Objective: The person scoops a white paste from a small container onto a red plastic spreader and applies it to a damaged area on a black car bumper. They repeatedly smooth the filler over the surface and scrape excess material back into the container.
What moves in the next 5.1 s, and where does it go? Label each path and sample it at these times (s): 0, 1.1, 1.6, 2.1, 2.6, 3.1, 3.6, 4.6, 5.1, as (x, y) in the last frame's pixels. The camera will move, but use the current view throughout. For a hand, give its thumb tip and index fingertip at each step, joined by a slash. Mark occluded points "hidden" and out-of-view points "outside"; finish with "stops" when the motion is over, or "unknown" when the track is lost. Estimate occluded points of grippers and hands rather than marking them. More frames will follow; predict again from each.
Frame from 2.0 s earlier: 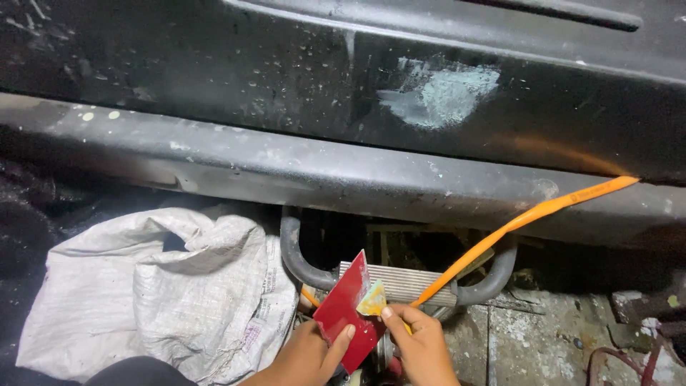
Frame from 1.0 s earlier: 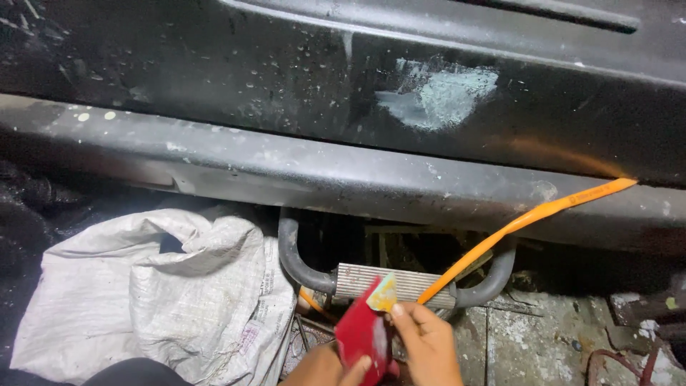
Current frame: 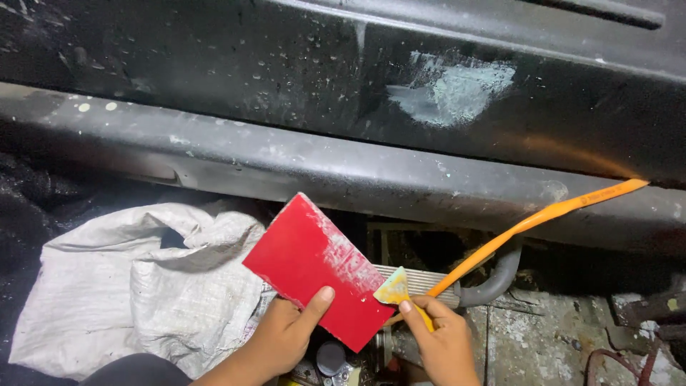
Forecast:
red rectangular plastic spreader: (318, 271) (363, 320) (346, 298) (339, 294) (338, 290) (302, 265) (308, 279) (336, 286) (315, 277)
small yellow putty scraper: (396, 292) (405, 288) (422, 295) (449, 309) (446, 307) (433, 292) (396, 307) (403, 311) (389, 296)
left hand: (329, 293)/(344, 294) (369, 342)/(382, 336) (339, 308)/(360, 315) (311, 274)/(272, 229) (304, 318)/(331, 292) (332, 297)/(334, 300) (338, 310)/(341, 311) (354, 325)/(356, 313) (348, 313)/(349, 304)
right hand: (404, 304)/(399, 312) (413, 304)/(404, 308) (412, 331)/(406, 334) (400, 327)/(429, 345) (403, 314)/(407, 318) (441, 306)/(450, 330) (402, 318)/(421, 331) (408, 321)/(422, 342) (399, 309)/(400, 321)

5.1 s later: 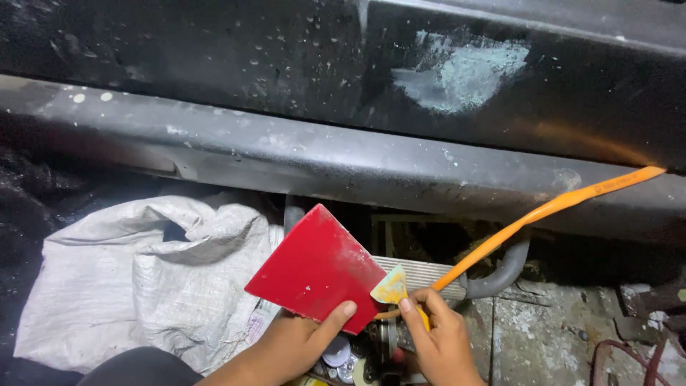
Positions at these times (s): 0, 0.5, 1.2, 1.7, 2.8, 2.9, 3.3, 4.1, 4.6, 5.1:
red rectangular plastic spreader: (318, 271) (350, 302) (345, 290) (356, 295) (351, 289) (345, 288) (346, 297) (344, 289) (343, 289) (361, 301)
small yellow putty scraper: (393, 289) (396, 292) (374, 305) (379, 305) (398, 296) (411, 290) (393, 294) (384, 296) (390, 293) (391, 288)
left hand: (352, 308)/(353, 299) (375, 339)/(371, 319) (363, 330)/(361, 323) (371, 341)/(369, 336) (364, 325)/(357, 332) (361, 317)/(369, 308) (342, 308)/(350, 291) (351, 297)/(355, 283) (351, 300)/(357, 287) (368, 338)/(376, 314)
right hand: (404, 302)/(405, 315) (404, 305)/(400, 317) (381, 319)/(382, 321) (384, 317)/(383, 325) (408, 310)/(396, 314) (417, 308)/(414, 312) (412, 314)/(402, 289) (400, 312)/(394, 285) (403, 310)/(398, 283) (393, 314)/(385, 299)

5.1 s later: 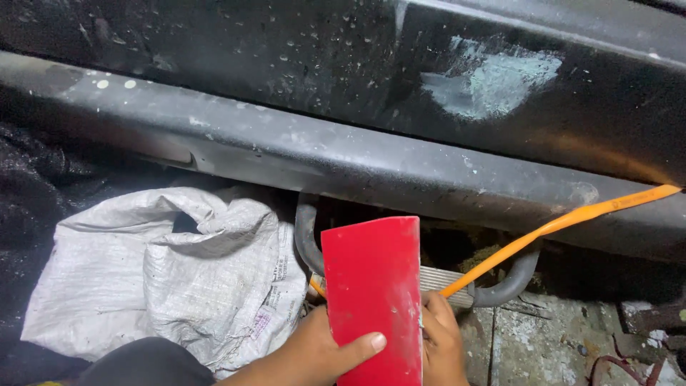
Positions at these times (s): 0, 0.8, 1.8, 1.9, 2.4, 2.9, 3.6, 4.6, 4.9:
red rectangular plastic spreader: (373, 302) (356, 269) (362, 277) (361, 279) (353, 274) (343, 244) (352, 259) (365, 335) (357, 321)
small yellow putty scraper: (400, 291) (400, 286) (395, 286) (398, 283) (393, 284) (407, 284) (413, 285) (401, 302) (395, 296)
left hand: (380, 339)/(386, 316) (363, 298)/(361, 296) (366, 307)/(366, 304) (364, 308)/(365, 304) (367, 295)/(372, 278) (355, 284)/(353, 275) (358, 292)/(355, 287) (363, 322)/(377, 313) (363, 325)/(374, 314)
right hand: (402, 317)/(394, 302) (412, 300)/(398, 297) (410, 298)/(394, 305) (412, 296)/(399, 311) (409, 302)/(404, 282) (421, 295)/(409, 292) (428, 300)/(418, 286) (416, 311)/(409, 306) (411, 311)/(404, 298)

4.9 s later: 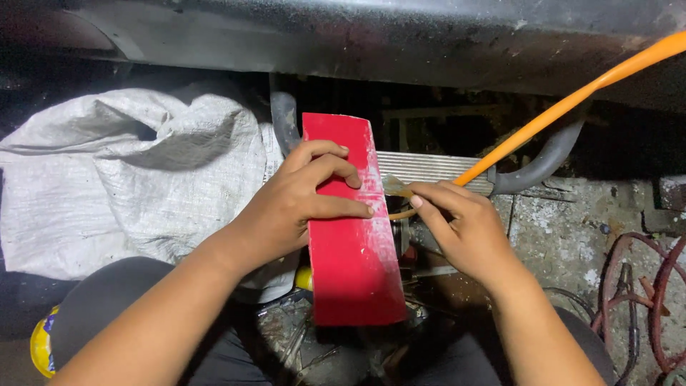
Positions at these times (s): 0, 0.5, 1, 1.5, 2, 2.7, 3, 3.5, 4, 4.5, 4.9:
red rectangular plastic spreader: (349, 220) (336, 206) (344, 215) (300, 124) (335, 155) (359, 187) (335, 171) (300, 121) (348, 162) (366, 192) (346, 176)
small yellow putty scraper: (397, 189) (427, 216) (390, 195) (411, 177) (393, 184) (411, 168) (384, 180) (410, 176) (392, 184) (396, 184) (425, 172)
left hand: (357, 224)/(369, 210) (341, 197)/(350, 194) (341, 195)/(350, 199) (339, 169)/(326, 147) (360, 196)/(353, 181) (371, 215)/(372, 199) (355, 192)/(352, 171) (331, 169)/(322, 148) (356, 202)/(356, 191) (371, 226)/(373, 215) (363, 201)/(361, 189)
right hand: (416, 203)/(408, 190) (450, 224)/(438, 212) (416, 215)/(401, 190) (433, 195)/(424, 174) (406, 200)/(396, 182) (428, 192)/(422, 169) (412, 205)/(401, 185) (429, 198)/(425, 181) (411, 199)/(404, 188) (412, 201)/(408, 190) (442, 190)/(433, 163)

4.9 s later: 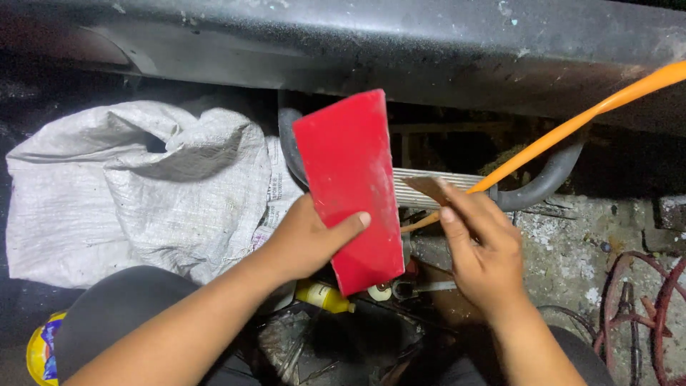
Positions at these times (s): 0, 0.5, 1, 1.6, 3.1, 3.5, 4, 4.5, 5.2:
red rectangular plastic spreader: (352, 191) (301, 142) (340, 170) (368, 235) (348, 198) (355, 208) (354, 211) (359, 216) (366, 225)
small yellow putty scraper: (430, 190) (419, 195) (393, 211) (455, 183) (406, 211) (401, 218) stops
left hand: (368, 217)/(366, 204) (331, 179)/(329, 154) (357, 212)/(348, 187) (374, 219)/(380, 239) (382, 240)/(374, 231) (372, 244)/(390, 239) (372, 248)/(390, 243) (374, 252)/(388, 249) (376, 257)/(390, 250)
right hand: (446, 208)/(437, 181) (441, 212)/(434, 197) (410, 225)/(397, 223) (442, 221)/(438, 230) (418, 218)/(423, 246) (409, 225)/(430, 255) (410, 226)/(429, 256) stops

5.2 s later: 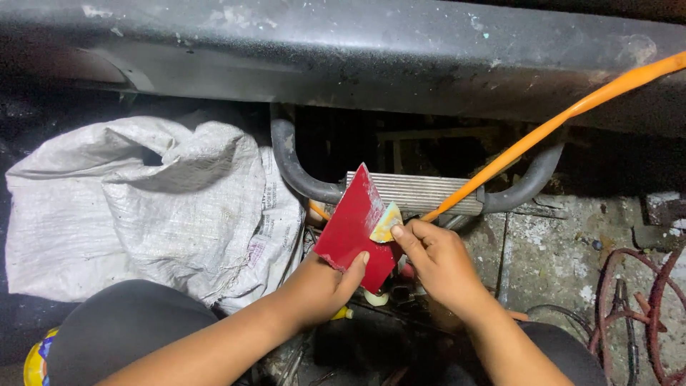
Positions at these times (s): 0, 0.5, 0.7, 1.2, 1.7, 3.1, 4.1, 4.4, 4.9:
red rectangular plastic spreader: (357, 228) (357, 232) (358, 230) (361, 233) (364, 237) (361, 239) (335, 208) (335, 206) (331, 200)
small yellow putty scraper: (388, 225) (387, 226) (389, 225) (389, 224) (388, 225) (425, 201) (394, 214) (399, 214) (411, 194)
left hand: (367, 259)/(381, 252) (368, 263)/(373, 266) (369, 262)/(375, 263) (370, 264)/(378, 258) (372, 265)/(363, 283) (362, 248)/(367, 249) (341, 212)/(348, 203) (343, 217)/(351, 201) (341, 225)/(353, 205)
right hand: (396, 230)/(414, 258) (396, 231)/(418, 259) (396, 228)/(417, 259) (397, 228)/(419, 259) (397, 228)/(420, 259) (432, 208)/(420, 236) (411, 232)/(402, 209) (414, 231)/(405, 207) (423, 209)/(413, 204)

